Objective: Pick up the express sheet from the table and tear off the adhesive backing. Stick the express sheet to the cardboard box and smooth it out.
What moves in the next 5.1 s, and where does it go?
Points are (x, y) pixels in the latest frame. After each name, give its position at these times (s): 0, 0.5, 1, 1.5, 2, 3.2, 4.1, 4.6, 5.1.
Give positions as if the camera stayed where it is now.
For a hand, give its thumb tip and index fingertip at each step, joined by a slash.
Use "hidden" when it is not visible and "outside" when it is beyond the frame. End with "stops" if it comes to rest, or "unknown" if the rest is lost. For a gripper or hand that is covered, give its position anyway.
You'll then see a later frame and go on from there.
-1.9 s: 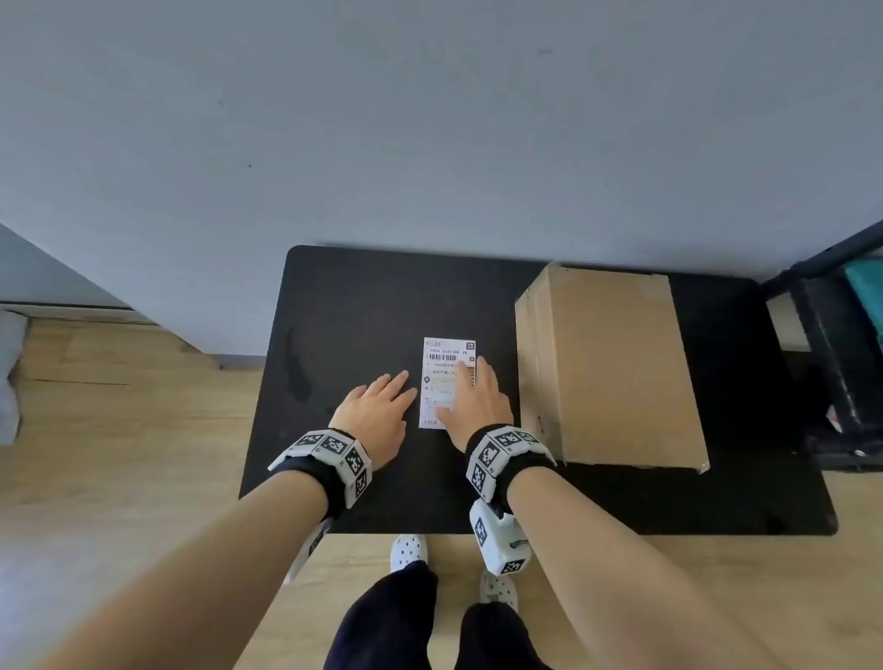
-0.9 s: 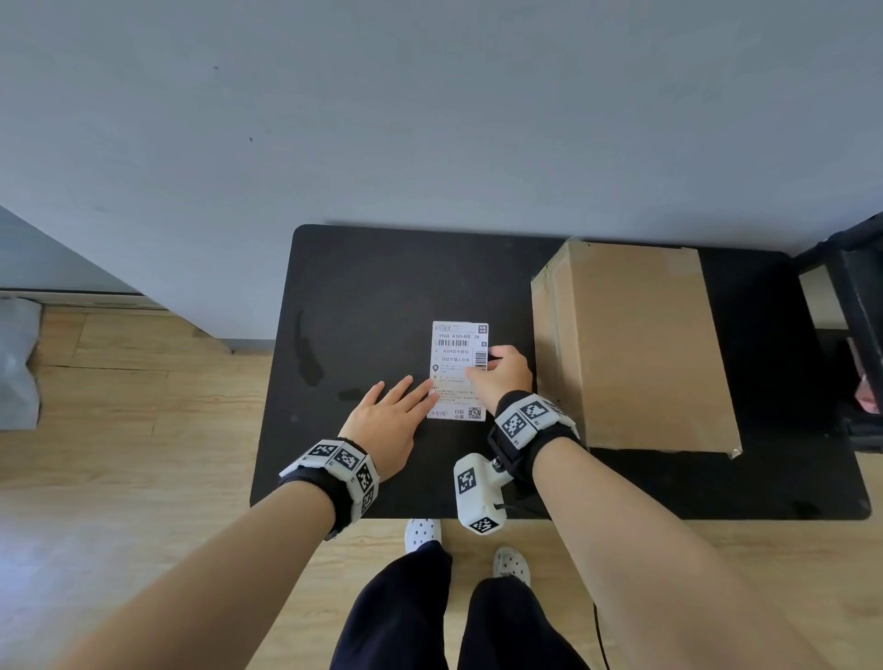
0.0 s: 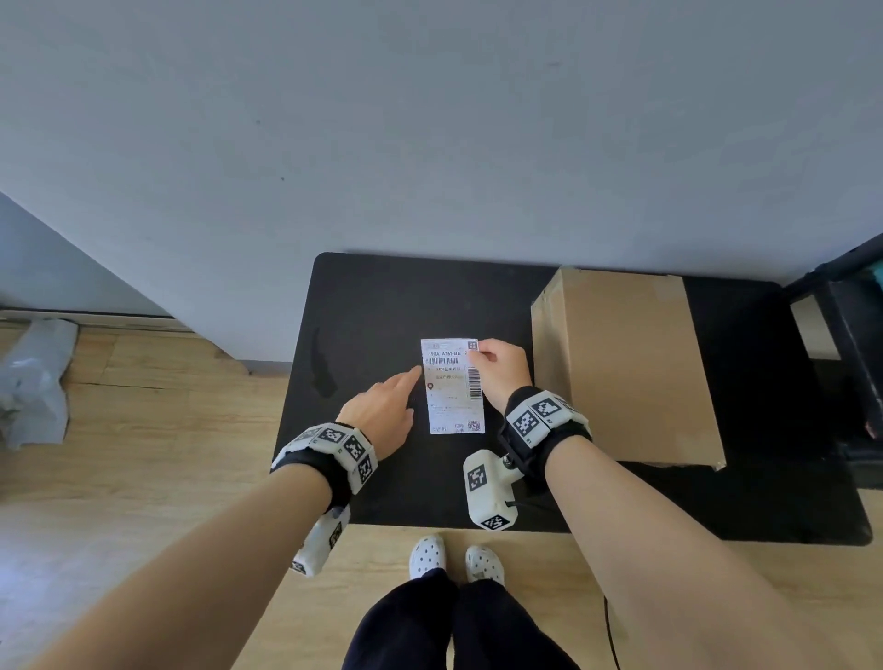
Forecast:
white printed shipping label: (453, 385) (470, 366) (439, 336) (465, 363) (468, 369) (468, 368) (492, 327) (527, 320) (527, 320)
white label backing paper: hidden hidden hidden hidden hidden (466, 372) (452, 336) (432, 367) (442, 381)
left hand: (412, 403)/(421, 360) (433, 334)/(420, 342) (432, 305)/(436, 325) (457, 304)/(465, 321) (474, 293)/(472, 308) (465, 317)/(451, 334) (416, 332)/(417, 338) (398, 357)/(403, 357) (421, 343)/(422, 339)
right hand: (473, 352)/(466, 354) (483, 318)/(470, 319) (468, 306)/(455, 298) (469, 316)/(455, 308) (481, 308)/(467, 303) (475, 325)/(466, 326) (529, 302)/(517, 299) (570, 296)/(560, 292) (574, 297)/(561, 294)

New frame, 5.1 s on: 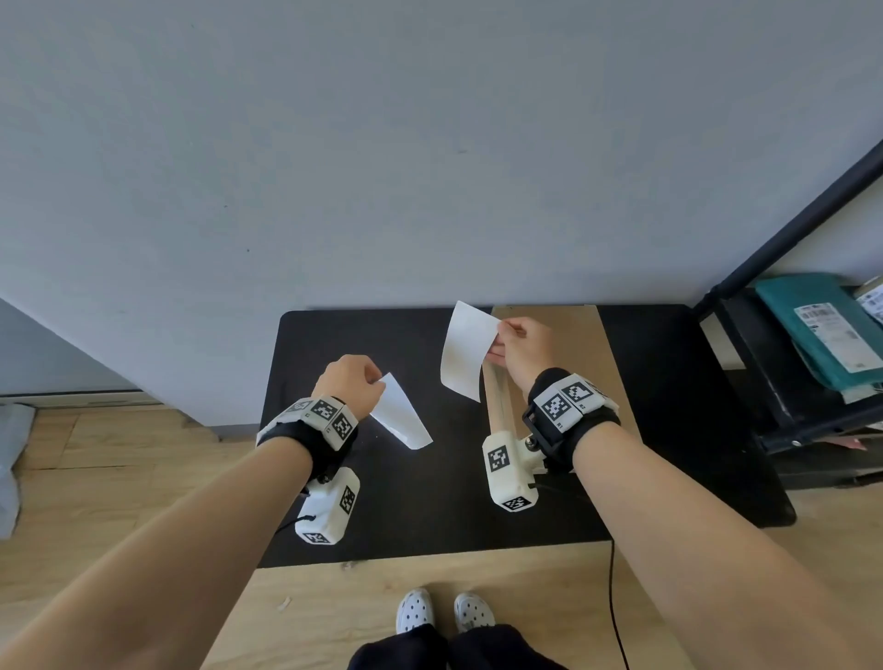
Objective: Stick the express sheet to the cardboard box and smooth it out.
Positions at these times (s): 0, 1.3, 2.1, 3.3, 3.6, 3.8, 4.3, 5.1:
white printed shipping label: (468, 351) (553, 321) (563, 368) (563, 377) stops
left hand: (378, 380)/(380, 377) (523, 321)/(519, 323) (545, 378)/(523, 358) (554, 401)/(526, 365) (561, 423)/(519, 357) (561, 432)/(519, 356) (562, 442)/(520, 360) (559, 453)/(521, 366)
right hand: (504, 328)/(494, 326) (573, 328)/(571, 324) (579, 371)/(590, 359) (570, 373)/(565, 338) (577, 366)/(574, 332) (553, 367)/(544, 335) (553, 400)/(534, 367) (600, 448)/(577, 409)

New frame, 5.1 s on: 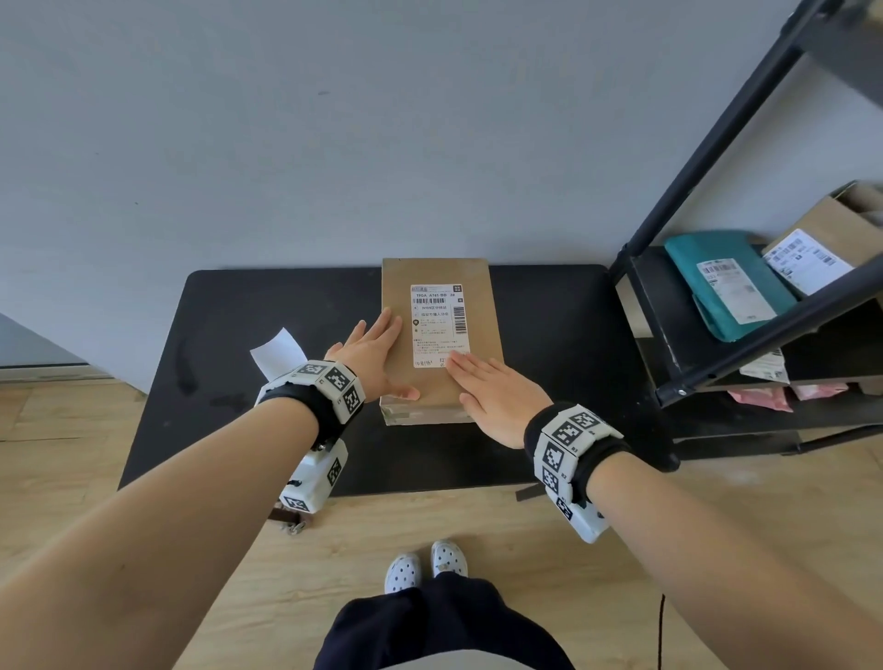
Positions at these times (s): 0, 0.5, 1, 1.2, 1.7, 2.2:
left hand: (422, 396)/(397, 314) (420, 394)/(397, 314) (419, 393)/(397, 313) (418, 394)/(397, 314) (420, 394)/(407, 322) (405, 396)/(405, 353)
right hand: (461, 390)/(447, 354) (463, 348)/(455, 317) (452, 304)/(445, 279) (424, 327)/(413, 300) (457, 388)/(440, 352) (486, 393)/(483, 353)

